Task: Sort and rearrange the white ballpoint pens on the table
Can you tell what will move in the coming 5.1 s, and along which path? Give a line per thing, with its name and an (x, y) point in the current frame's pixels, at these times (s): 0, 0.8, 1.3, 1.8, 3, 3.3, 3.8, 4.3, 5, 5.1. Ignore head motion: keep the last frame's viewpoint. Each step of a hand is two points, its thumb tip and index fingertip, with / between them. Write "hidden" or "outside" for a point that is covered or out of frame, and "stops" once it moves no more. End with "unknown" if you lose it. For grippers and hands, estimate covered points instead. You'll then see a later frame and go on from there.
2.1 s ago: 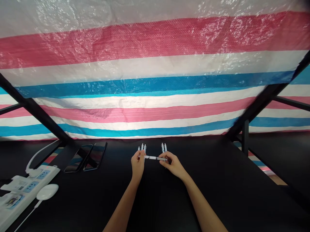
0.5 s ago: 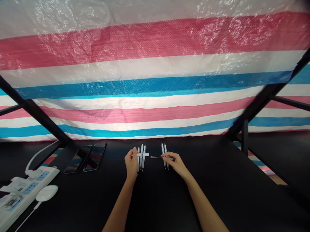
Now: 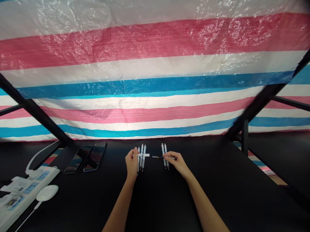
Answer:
white ballpoint pen: (145, 155) (152, 157) stops
left hand: (136, 148)/(139, 155) (141, 149)/(143, 156) (140, 149)/(143, 156) (139, 149)/(141, 156) (139, 149)/(141, 156) (140, 149)/(142, 157) (140, 149)/(142, 157) (142, 150)/(143, 156) (144, 152)/(144, 150) (143, 151)/(143, 149)
right hand: (164, 156)/(162, 157) (160, 159)/(159, 155) (160, 158)/(158, 158) (161, 158)/(161, 159) (162, 156)/(162, 163) (161, 157)/(161, 163) (161, 157)/(161, 163) (162, 156)/(165, 169) (165, 153)/(167, 165) (162, 155)/(163, 164)

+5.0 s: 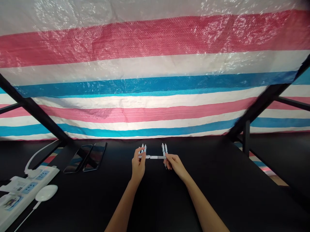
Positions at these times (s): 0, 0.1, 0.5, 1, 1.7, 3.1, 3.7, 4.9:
white ballpoint pen: (152, 157) (152, 156) (151, 158) (148, 160) (148, 163) (143, 161) (134, 160) (138, 161)
left hand: (145, 152)/(145, 150) (144, 151)/(144, 149) (144, 151)/(144, 149) (142, 149)/(138, 146) (145, 149)/(142, 152) (140, 148)/(137, 146) (135, 149)/(133, 145) (143, 154)/(141, 150)
right hand: (165, 153)/(167, 165) (163, 155)/(164, 164) (161, 157)/(168, 168) (157, 163)/(160, 172) (154, 166)/(159, 175) (171, 148)/(170, 156) (170, 148)/(168, 157) (164, 156)/(165, 159)

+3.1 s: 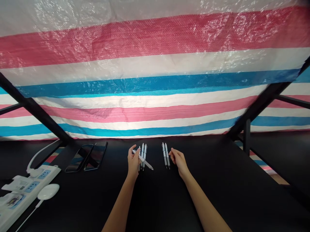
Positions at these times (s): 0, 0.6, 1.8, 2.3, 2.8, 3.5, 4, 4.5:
white ballpoint pen: (143, 160) (135, 160) (139, 161) (139, 160) (138, 159) hidden hidden hidden
white ballpoint pen: (165, 155) (165, 155) (165, 155) (167, 152) (166, 153) (162, 154) stops
left hand: (140, 148)/(137, 145) (136, 148)/(133, 144) (143, 153)/(142, 149) (142, 153)/(141, 149) (139, 152)/(140, 150) (140, 151)/(141, 149) (145, 153)/(144, 149) (149, 153)/(147, 145)
right hand: (171, 147)/(170, 155) (170, 147)/(169, 156) (165, 155)/(166, 158) (165, 158)/(167, 159) (164, 157)/(167, 159) (165, 153)/(166, 158) (169, 148)/(167, 150) (173, 146)/(169, 148)

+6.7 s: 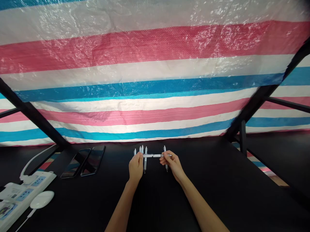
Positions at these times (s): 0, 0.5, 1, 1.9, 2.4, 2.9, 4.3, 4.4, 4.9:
left hand: (142, 154)/(142, 162) (145, 155)/(146, 151) (145, 155)/(148, 158) (146, 155)/(149, 158) (147, 156)/(149, 155) (146, 156)/(148, 156) (137, 150)/(140, 159) stops
right hand: (165, 153)/(162, 154) (172, 149)/(169, 151) (170, 150)/(167, 152) (170, 150)/(168, 152) (171, 149)/(169, 152) (170, 150)/(168, 152) (173, 150)/(172, 151) stops

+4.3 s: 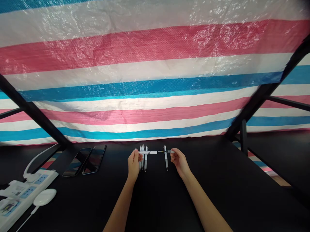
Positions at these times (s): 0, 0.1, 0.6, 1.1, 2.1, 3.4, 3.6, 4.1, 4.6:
left hand: (137, 149)/(140, 158) (137, 149)/(141, 157) (137, 149)/(141, 157) (139, 150)/(142, 158) (141, 150)/(144, 158) (144, 152)/(146, 152) stops
right hand: (173, 149)/(172, 150) (173, 149)/(172, 150) (173, 149)/(172, 150) (171, 149)/(170, 151) (166, 152)/(164, 152) (167, 151)/(164, 151) (167, 150)/(165, 152) (166, 149)/(166, 158) (167, 149)/(168, 161)

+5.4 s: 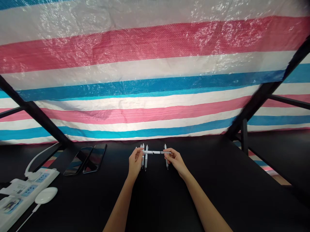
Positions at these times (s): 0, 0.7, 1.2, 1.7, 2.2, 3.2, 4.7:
right hand: (164, 153)/(163, 152) (166, 150)/(165, 159) (168, 147)/(170, 163) (168, 147)/(169, 162) (167, 149)/(166, 160) (166, 148)/(170, 165) (162, 153)/(166, 170)

